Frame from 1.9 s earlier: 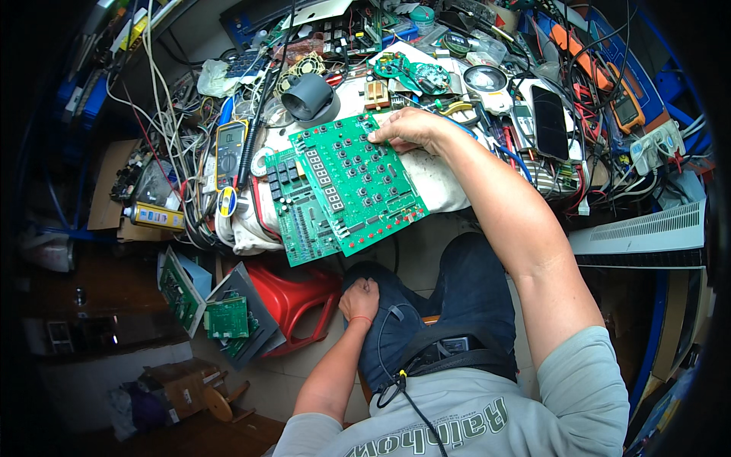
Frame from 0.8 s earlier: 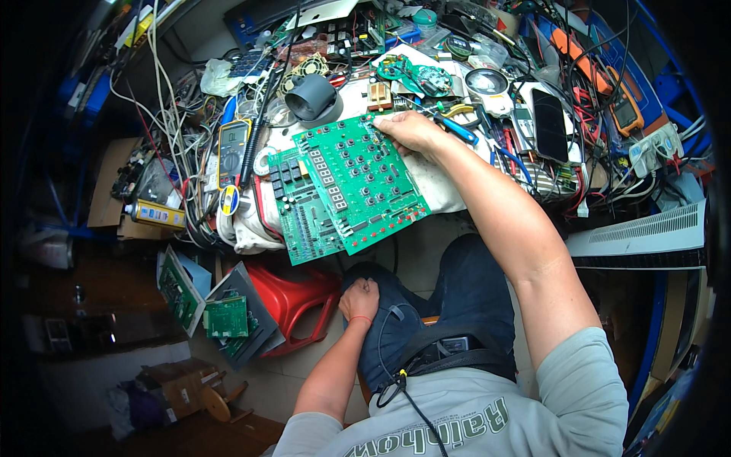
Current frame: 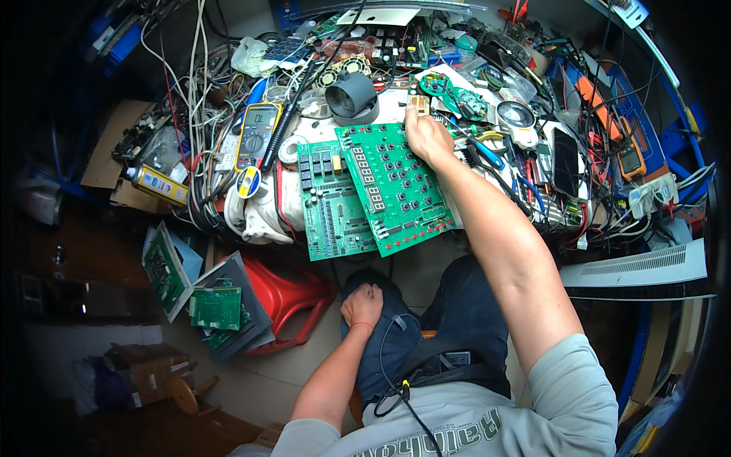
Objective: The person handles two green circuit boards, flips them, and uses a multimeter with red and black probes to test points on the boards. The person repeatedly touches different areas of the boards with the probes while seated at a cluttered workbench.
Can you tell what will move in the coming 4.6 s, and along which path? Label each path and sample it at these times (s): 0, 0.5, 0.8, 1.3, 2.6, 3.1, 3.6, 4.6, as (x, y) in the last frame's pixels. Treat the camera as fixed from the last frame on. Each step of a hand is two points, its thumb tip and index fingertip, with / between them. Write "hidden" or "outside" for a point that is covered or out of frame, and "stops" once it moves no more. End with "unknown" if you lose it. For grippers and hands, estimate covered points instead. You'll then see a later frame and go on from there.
right hand: (411, 107)/(417, 130) (413, 108)/(420, 132) (415, 111)/(421, 131) (415, 110)/(420, 131) (414, 110)/(419, 131) (415, 110)/(419, 131) (415, 110)/(419, 131) (416, 144)/(419, 157)

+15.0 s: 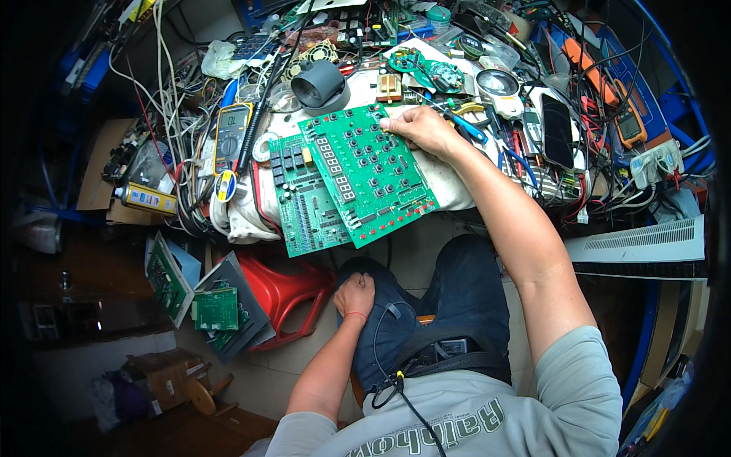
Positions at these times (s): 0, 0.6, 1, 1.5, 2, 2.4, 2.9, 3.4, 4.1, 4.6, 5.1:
right hand: (379, 123)/(394, 137) (379, 124)/(390, 137) (385, 116)/(402, 136) (387, 119)/(401, 137) (386, 117)/(404, 138) (383, 123)/(396, 139) (384, 125)/(394, 139) (377, 107)/(392, 127) (372, 114)/(390, 129) stops

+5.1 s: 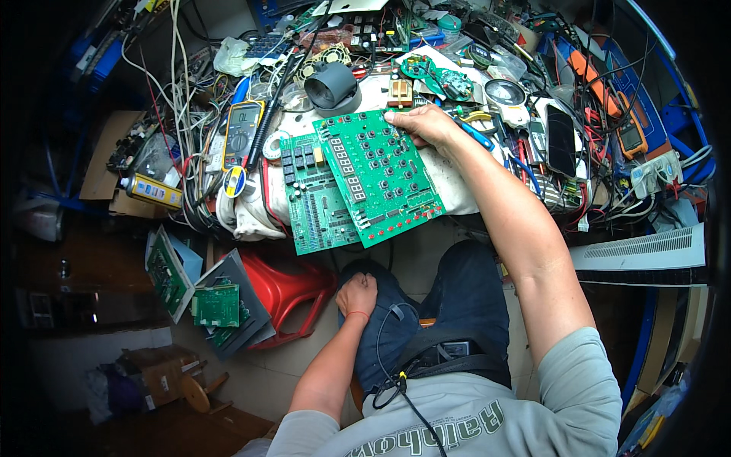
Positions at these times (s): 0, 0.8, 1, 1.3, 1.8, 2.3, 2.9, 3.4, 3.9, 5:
right hand: (384, 118)/(399, 133) (387, 116)/(393, 129) (388, 116)/(392, 128) (395, 118)/(398, 119) (354, 147)/(363, 114) unknown

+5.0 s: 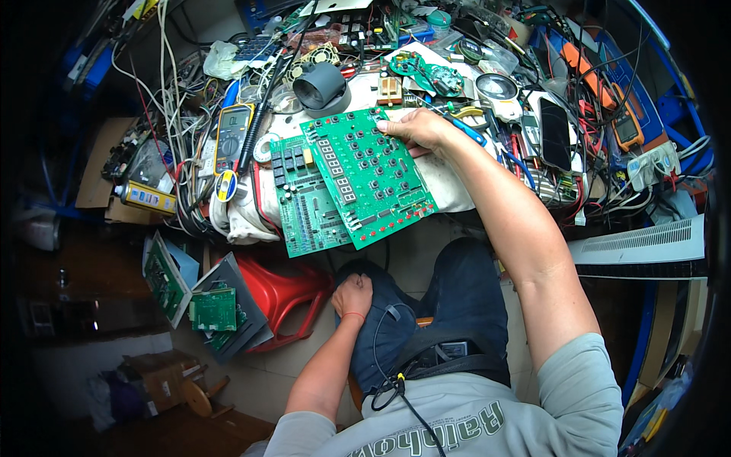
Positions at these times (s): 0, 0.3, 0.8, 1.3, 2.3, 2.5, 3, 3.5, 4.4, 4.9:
green circuit board with digit display and buttons: (368, 176) (368, 175) (368, 175) (368, 176) (367, 175) (367, 175) (366, 175) (367, 174) (378, 172) (387, 181)
right hand: (375, 127)/(393, 140) (375, 127)/(394, 141) (377, 127)/(392, 140) (386, 126)/(390, 135) (394, 128)/(393, 138) (392, 127)/(392, 138) (390, 126)/(390, 139) (392, 121)/(391, 138) (394, 126)/(405, 143) (403, 133)/(415, 150)

